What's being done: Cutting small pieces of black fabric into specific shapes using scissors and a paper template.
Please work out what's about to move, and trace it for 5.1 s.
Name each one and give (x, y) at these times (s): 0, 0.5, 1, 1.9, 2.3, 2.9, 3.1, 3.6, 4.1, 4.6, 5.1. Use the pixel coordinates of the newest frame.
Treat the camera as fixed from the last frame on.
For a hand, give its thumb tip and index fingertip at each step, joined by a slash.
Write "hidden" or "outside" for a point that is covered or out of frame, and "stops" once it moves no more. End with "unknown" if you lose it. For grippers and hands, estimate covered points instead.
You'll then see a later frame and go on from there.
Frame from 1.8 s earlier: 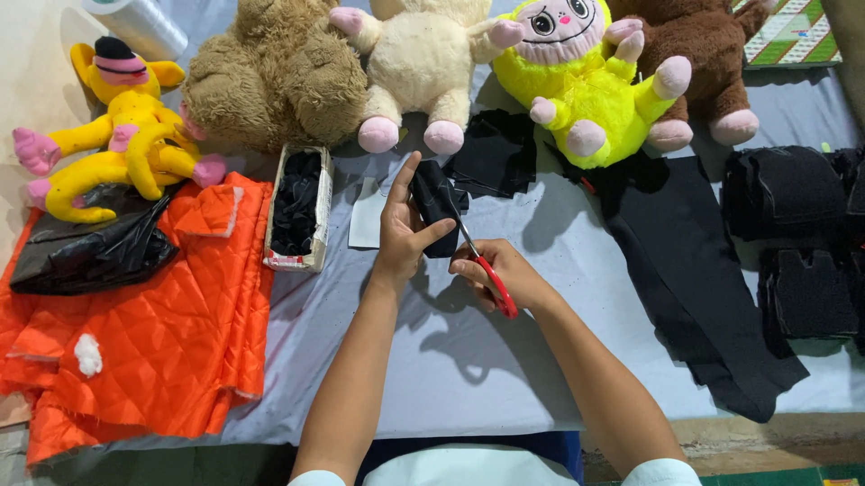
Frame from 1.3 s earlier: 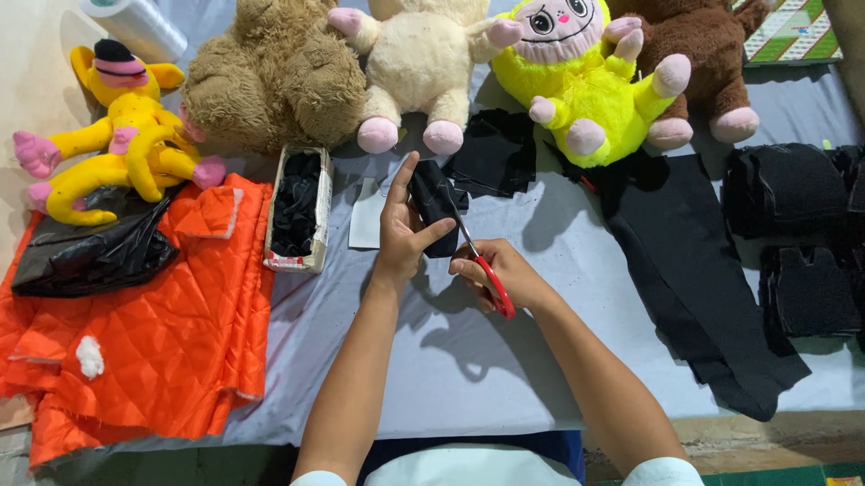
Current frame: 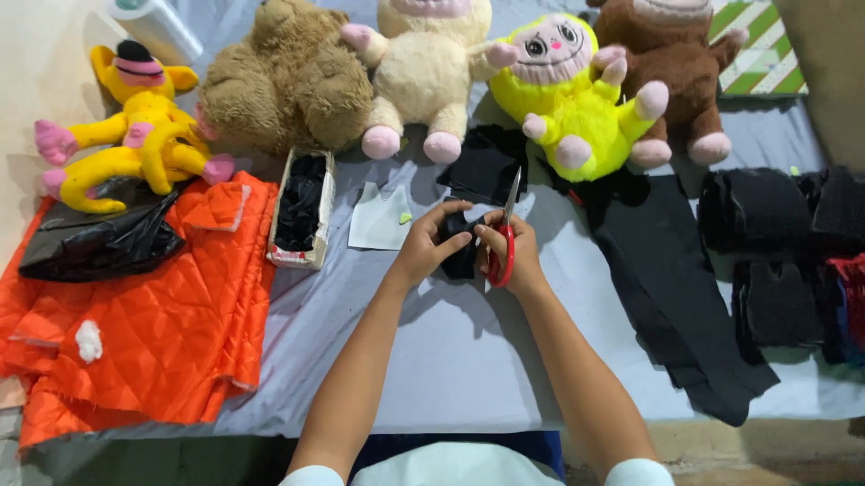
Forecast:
red-handled scissors: (506, 229) (509, 230) (489, 247) (484, 299) (488, 294) (488, 281) (485, 280) (485, 279) (487, 279) (489, 286) (510, 301)
small black fabric piece: (457, 243) (453, 243) (443, 234) (446, 255) (445, 247) (450, 248) (449, 249) (448, 249) (446, 249) (437, 252) (432, 277)
left hand: (470, 236)/(470, 202) (451, 223)/(470, 211) (455, 230)/(452, 197) (460, 253)/(450, 204) (457, 241)/(442, 190) (462, 250)/(446, 189) (461, 249)/(444, 190) (461, 248)/(442, 188) (461, 253)/(445, 191) (450, 257)/(441, 193) (444, 290)/(463, 233)
right hand: (475, 229)/(480, 228) (477, 229)/(478, 227) (467, 242)/(465, 257) (454, 291)/(462, 310) (462, 291)/(467, 307) (462, 278)/(466, 297) (459, 275)/(463, 296) (457, 274)/(463, 297) (457, 272)/(467, 298) (460, 282)/(474, 309) (484, 309)/(495, 325)

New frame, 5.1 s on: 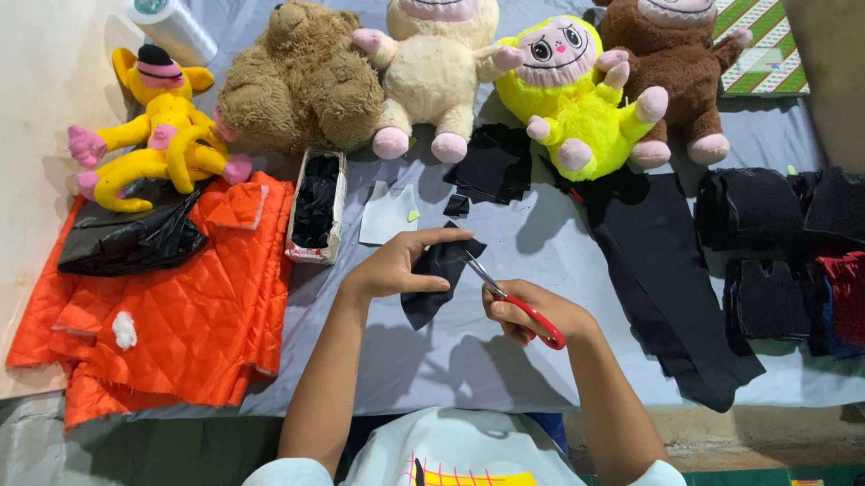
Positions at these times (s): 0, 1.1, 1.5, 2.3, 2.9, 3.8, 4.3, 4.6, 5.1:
red-handled scissors: (511, 300) (501, 304) (501, 303) (499, 235) (502, 223) (523, 216) (518, 239) (510, 257) (467, 263)
small black fabric piece: (439, 277) (442, 282) (443, 281) (463, 251) (458, 251) (475, 226) (472, 226) (470, 218) (464, 220)
left hand: (450, 289)/(468, 236) (454, 302)/(477, 247) (453, 301)/(476, 246) (472, 261)/(467, 203) (441, 225)/(455, 205) (453, 221)/(460, 208) (448, 220)/(454, 197) (441, 216)/(448, 192) (433, 208)/(444, 181)
right hand: (486, 307)/(496, 321) (474, 314)/(501, 328) (476, 318)/(503, 328) (469, 242)/(473, 238) (481, 230)/(475, 224) (493, 220)/(498, 208) (497, 236)/(493, 219) (486, 259)/(472, 251) (453, 251)/(456, 292)

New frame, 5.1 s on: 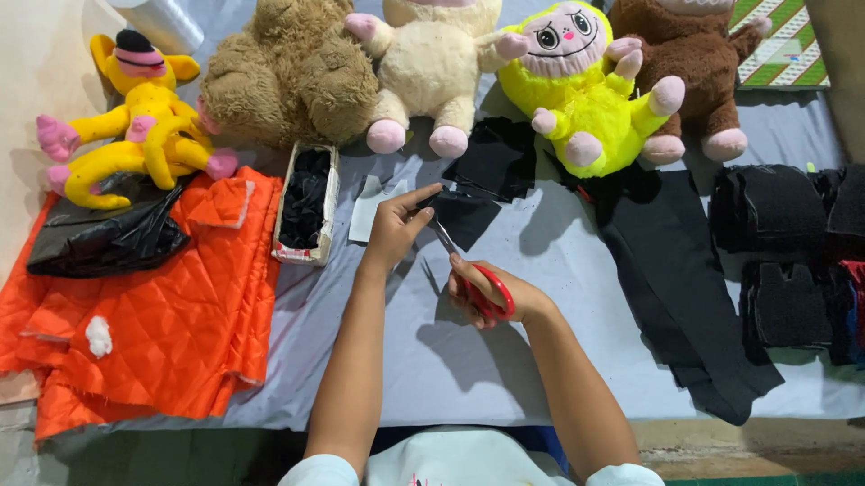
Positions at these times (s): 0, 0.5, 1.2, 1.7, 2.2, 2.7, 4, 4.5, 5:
small black fabric piece: (464, 219) (441, 198) (460, 182) (443, 187) (443, 189) (444, 191) (442, 201) (440, 199) (448, 206)
left hand: (430, 206)/(441, 177) (432, 207)/(434, 177) (452, 191)/(455, 158) (434, 206)/(433, 172) (440, 212)/(441, 171) (438, 212)/(441, 168) (437, 225)/(444, 180) (435, 224)/(440, 178) (445, 231)/(454, 182)
right hand: (451, 252)/(454, 297) (451, 258)/(436, 288) (460, 249)/(435, 249) (444, 258)/(432, 258) (445, 256)/(436, 264) (445, 261)/(441, 273) (447, 272)/(460, 288) (450, 270)/(459, 285) (454, 264)/(460, 280)

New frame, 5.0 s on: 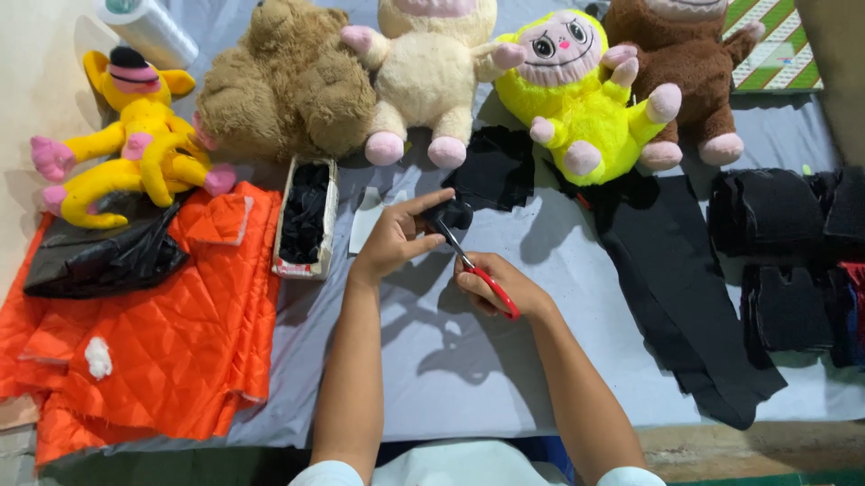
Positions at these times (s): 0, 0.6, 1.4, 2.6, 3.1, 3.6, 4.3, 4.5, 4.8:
red-handled scissors: (473, 267) (474, 266) (471, 269) (537, 221) (543, 220) (545, 224) (497, 267) stops
small black fabric piece: (447, 216) (456, 220) (450, 216) (484, 217) (489, 222) (481, 218) (457, 214) stops
left hand: (446, 242)/(453, 192) (456, 249)/(463, 199) (448, 239)/(451, 191) (461, 209)/(467, 178) (475, 224)/(483, 190) (460, 221)/(467, 196) (456, 223)/(457, 187) (465, 231)/(467, 191) (466, 230)/(466, 189)
right hand: (456, 275)/(461, 290) (454, 271)/(464, 287) (451, 279)/(467, 293) (505, 216)/(510, 217) (512, 212)/(520, 208) (521, 215)/(529, 196) (478, 277)/(469, 283) (471, 269)/(471, 285) (471, 268)/(474, 285)

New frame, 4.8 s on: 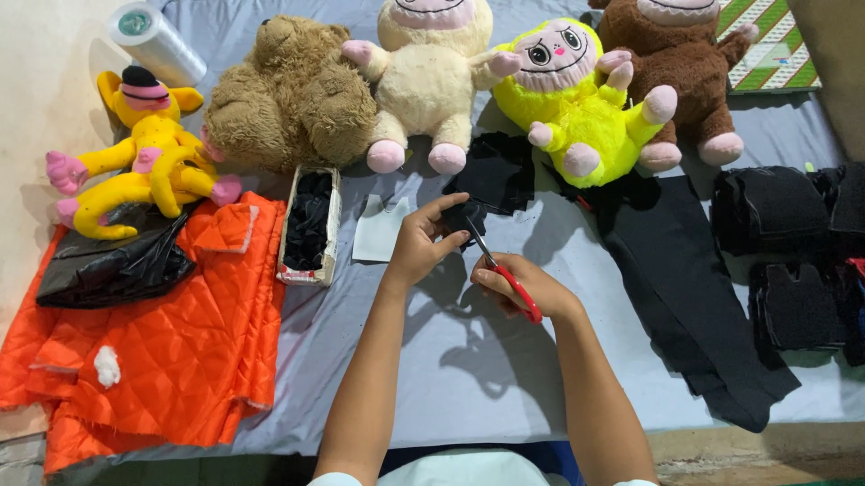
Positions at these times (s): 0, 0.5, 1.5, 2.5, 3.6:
red-handled scissors: (497, 267) (499, 267) (497, 268) (532, 229) (521, 245)
small black fabric piece: (464, 220) (465, 221) (463, 220) (484, 230) (443, 207)
left hand: (468, 234)/(467, 194) (469, 237)/(470, 196) (467, 234)/(463, 192) (488, 251)/(485, 198) (454, 213)/(449, 179)
right hand: (474, 272)/(478, 289) (472, 271)/(483, 288) (473, 276)/(483, 291) (509, 220)/(499, 221) (506, 239)/(489, 253)

